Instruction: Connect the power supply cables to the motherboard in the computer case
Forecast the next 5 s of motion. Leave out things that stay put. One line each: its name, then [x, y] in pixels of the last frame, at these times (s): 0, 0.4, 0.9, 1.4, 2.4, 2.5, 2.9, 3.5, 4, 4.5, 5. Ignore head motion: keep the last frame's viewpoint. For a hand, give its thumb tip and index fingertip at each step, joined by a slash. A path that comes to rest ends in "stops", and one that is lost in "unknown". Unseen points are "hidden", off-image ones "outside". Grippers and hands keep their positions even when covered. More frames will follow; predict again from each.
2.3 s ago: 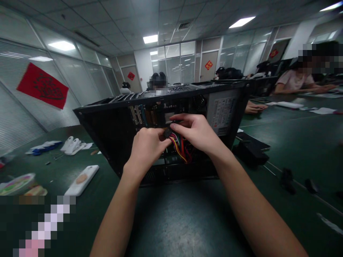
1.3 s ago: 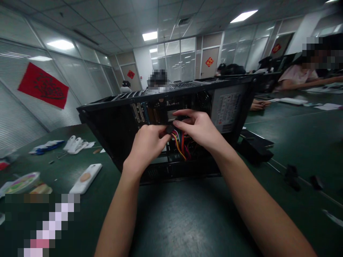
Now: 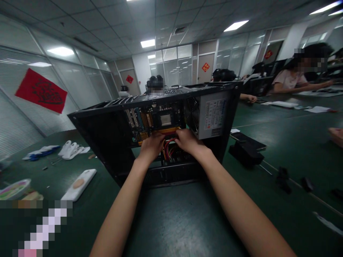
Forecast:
left hand: [164, 140]/[166, 137] [163, 144]/[165, 142] [164, 144]/[165, 142] [164, 144]/[165, 142] [163, 145]/[165, 143] [163, 145]/[165, 143] [163, 144]/[164, 144] [162, 144]/[160, 144] [163, 146]/[164, 147] [167, 146]/[165, 151] [165, 146]/[163, 151]

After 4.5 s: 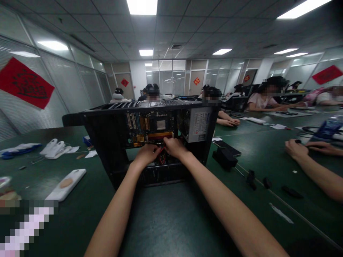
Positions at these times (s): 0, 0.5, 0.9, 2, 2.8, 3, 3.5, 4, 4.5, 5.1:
black open computer case: [155, 141] [155, 141] [155, 141] [155, 141] [155, 141] [155, 141] [155, 141] [155, 146] [155, 146] [157, 149]
multicolored power cable bundle with connector: [162, 155] [159, 155] [159, 158] [161, 157] [162, 159] [159, 172] stops
left hand: [161, 148]/[159, 153] [159, 148]/[156, 152] [159, 147]/[157, 151] [159, 144]/[155, 149] [157, 145]/[153, 149] [152, 152]/[149, 158] [150, 161]/[149, 167] [150, 161]/[149, 166] [150, 161]/[149, 167] [138, 149]/[138, 161]
right hand: [166, 146]/[166, 143] [166, 147]/[166, 144] [166, 146]/[166, 143] [168, 145]/[167, 146] [168, 144]/[168, 146] [173, 148]/[176, 151] [172, 162]/[182, 164] [172, 160]/[181, 165] [172, 161]/[179, 164] [156, 189]/[164, 179]

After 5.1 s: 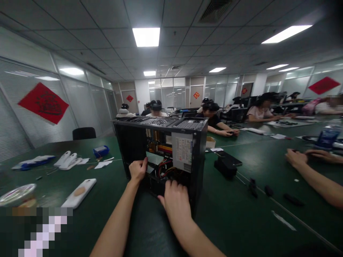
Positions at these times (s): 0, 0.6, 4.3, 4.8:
right hand: [163, 196]/[169, 186] [160, 230]/[157, 209] unknown

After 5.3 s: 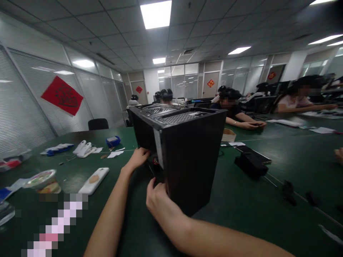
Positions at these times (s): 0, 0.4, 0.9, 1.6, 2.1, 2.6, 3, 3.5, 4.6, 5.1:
black open computer case: [177, 153] [182, 146] [184, 143] [181, 141] stops
multicolored power cable bundle with connector: [155, 161] [155, 161] [155, 161] [155, 161] [155, 161] [170, 160] [177, 155] [179, 156] [177, 160] [173, 154]
right hand: [153, 201]/[148, 192] [197, 170]/[205, 170] [198, 167]/[207, 167] [202, 169]/[210, 169] [190, 164]/[193, 156] [168, 159]/[170, 164] [175, 142]/[173, 146] [177, 150]/[182, 157] [170, 149]/[171, 157] [169, 161]/[175, 164]

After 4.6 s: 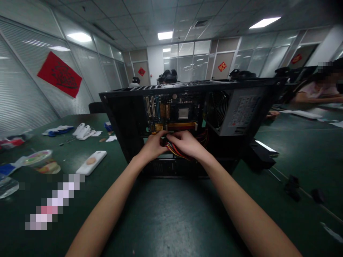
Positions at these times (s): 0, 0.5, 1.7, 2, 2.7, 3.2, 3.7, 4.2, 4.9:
multicolored power cable bundle with connector: [173, 148] [169, 141] [179, 144] [181, 144] [178, 144] [182, 144] [181, 146] [180, 146] [182, 143]
left hand: [169, 147]/[170, 135] [167, 147]/[169, 137] [174, 136]/[174, 130] [178, 141]/[180, 135] [172, 136]/[173, 132] [177, 136]/[180, 133] [176, 138]/[179, 136] [175, 136]/[174, 135] [183, 145]/[178, 151]
right hand: [166, 136]/[167, 144] [164, 148]/[171, 152] [177, 127]/[177, 138] [183, 128]/[180, 132] [184, 133]/[179, 125] [190, 137]/[189, 136] [188, 139]/[188, 137] [187, 140]/[187, 138] [187, 137]/[185, 136]

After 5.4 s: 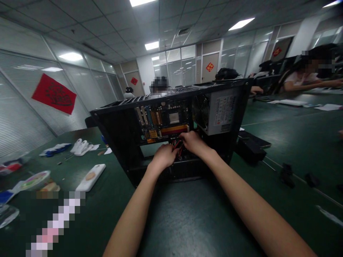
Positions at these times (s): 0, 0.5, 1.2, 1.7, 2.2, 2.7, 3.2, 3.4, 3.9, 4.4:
left hand: [178, 149]/[176, 154] [178, 149]/[175, 154] [177, 149]/[173, 153] [175, 148]/[173, 153] [175, 148]/[172, 153] [176, 147]/[173, 152] [175, 146]/[171, 151] [175, 146]/[171, 150] [175, 146]/[172, 150] [173, 144]/[168, 145]

